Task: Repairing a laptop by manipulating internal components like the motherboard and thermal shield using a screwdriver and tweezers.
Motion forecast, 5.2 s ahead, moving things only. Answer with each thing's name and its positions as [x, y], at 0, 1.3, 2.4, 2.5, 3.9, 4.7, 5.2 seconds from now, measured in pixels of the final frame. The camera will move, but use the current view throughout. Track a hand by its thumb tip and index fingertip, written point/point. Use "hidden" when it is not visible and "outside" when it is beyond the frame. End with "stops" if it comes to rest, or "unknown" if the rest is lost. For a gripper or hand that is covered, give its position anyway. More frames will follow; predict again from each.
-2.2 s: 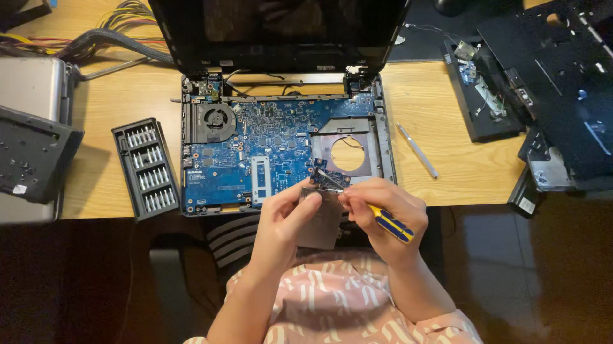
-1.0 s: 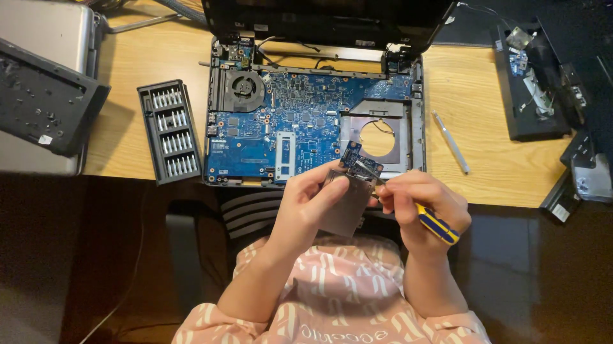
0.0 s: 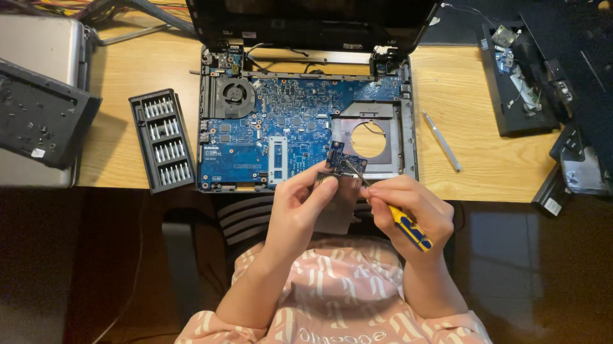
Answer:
yellow and blue screwdriver: [396, 213] [396, 212] [401, 212] [407, 212] [410, 209] [407, 217] [407, 216]
left hand: [332, 183]/[343, 167] [336, 183]/[343, 159] [332, 181]/[341, 161] [332, 181]/[344, 165] [340, 185]/[354, 176] [335, 186]/[348, 181] [334, 185]/[349, 179]
right hand: [372, 191]/[377, 188] [374, 190]/[377, 186] [378, 194]/[379, 191] [384, 193]/[383, 191] [381, 193]/[385, 189] [378, 204]/[382, 200] [380, 202]/[384, 199]

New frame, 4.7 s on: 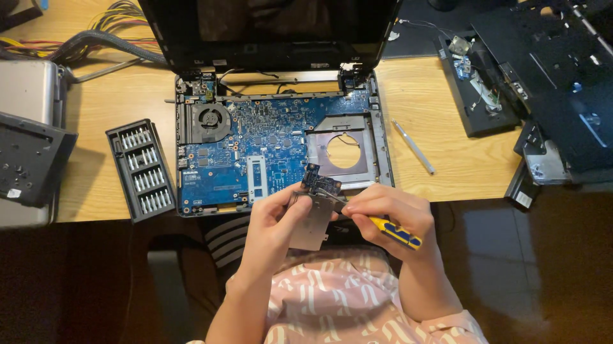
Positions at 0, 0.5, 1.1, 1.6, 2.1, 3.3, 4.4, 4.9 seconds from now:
metal card cage with small circuit board: [314, 211] [315, 211] [316, 213] [316, 212] [317, 208] [342, 200] [352, 184] [346, 195]
yellow and blue screwdriver: [379, 224] [379, 222] [381, 222] [381, 223] [383, 224] [393, 200] [399, 179] [391, 185]
left hand: [310, 200]/[324, 194] [309, 199]/[325, 192] [311, 202]/[326, 194] [310, 201]/[325, 193] [310, 200]/[315, 188] [316, 188]/[317, 185] [323, 193]/[323, 165] [345, 229]/[347, 169]
right hand: [352, 213]/[355, 210] [353, 212]/[357, 208] [356, 208]/[360, 205] [355, 210]/[359, 206] [357, 211]/[359, 205] [359, 200]/[363, 187] [371, 179]/[374, 166] [362, 192]/[362, 171]

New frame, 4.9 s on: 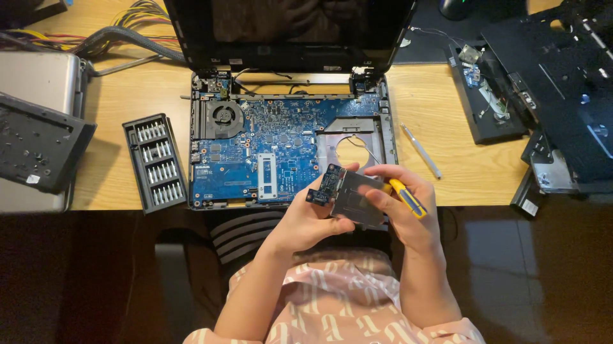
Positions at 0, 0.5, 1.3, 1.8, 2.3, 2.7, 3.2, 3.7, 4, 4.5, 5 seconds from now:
yellow and blue screwdriver: [397, 186] [411, 225] [383, 223] [386, 221] stops
left hand: [351, 227]/[354, 169] [339, 216]/[342, 160] [345, 219]/[340, 160] [346, 219]/[341, 162] stops
right hand: [368, 193]/[368, 171] [391, 216]/[392, 207] [364, 211]/[363, 206] [366, 211]/[366, 206] stops

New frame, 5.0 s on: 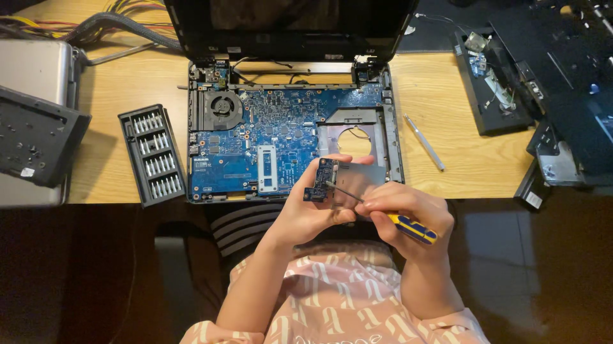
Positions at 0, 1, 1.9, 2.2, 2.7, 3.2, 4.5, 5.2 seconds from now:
metal card cage with small circuit board: [349, 183] [347, 208] [328, 184] [313, 159] [303, 158] stops
yellow and blue screwdriver: [393, 219] [435, 188] [395, 189] [409, 196] [398, 212] [392, 213] stops
left hand: [352, 217]/[347, 158] [337, 215]/[371, 190] [321, 184]/[326, 148] [306, 166]/[321, 158] [296, 166]/[312, 163] stops
right hand: [371, 208]/[374, 203] [422, 185]/[409, 166] [377, 181]/[372, 180] [394, 179]/[377, 172] [382, 206]/[386, 192] [375, 202]/[373, 195] stops

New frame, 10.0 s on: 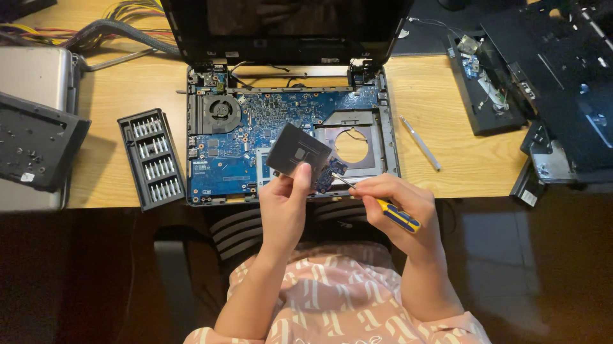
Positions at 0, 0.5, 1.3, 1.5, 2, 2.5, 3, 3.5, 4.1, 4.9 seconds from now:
metal card cage with small circuit board: [306, 160] [307, 159] [305, 160] [315, 167] [304, 162] [313, 164] [312, 165] [293, 156] [312, 175] [309, 169]
yellow and blue screwdriver: [383, 204] [392, 209] [393, 213] [391, 213] [401, 216] [392, 193] [386, 192] [414, 140] [407, 147] [407, 147]
slim silver precision screwdriver: [420, 143] [420, 143] [420, 143] [420, 143] [420, 143] [420, 143] [420, 143] [420, 143] [431, 139] [363, 178]
left hand: [305, 169]/[316, 170] [304, 166]/[316, 169] [305, 170]/[316, 168] [321, 177]/[325, 172] [304, 172]/[312, 166] [313, 173]/[323, 169] [316, 174]/[325, 169] [278, 160]/[294, 152] [302, 171]/[310, 162] [307, 172]/[312, 147]
right hand: [366, 194]/[363, 191] [370, 197]/[369, 192] [370, 198]/[370, 193] [369, 198]/[369, 193] [382, 198]/[380, 197] [369, 174]/[365, 183] [363, 175]/[362, 179] [407, 143]/[415, 132] [424, 134]/[432, 134] [354, 177]/[353, 161]

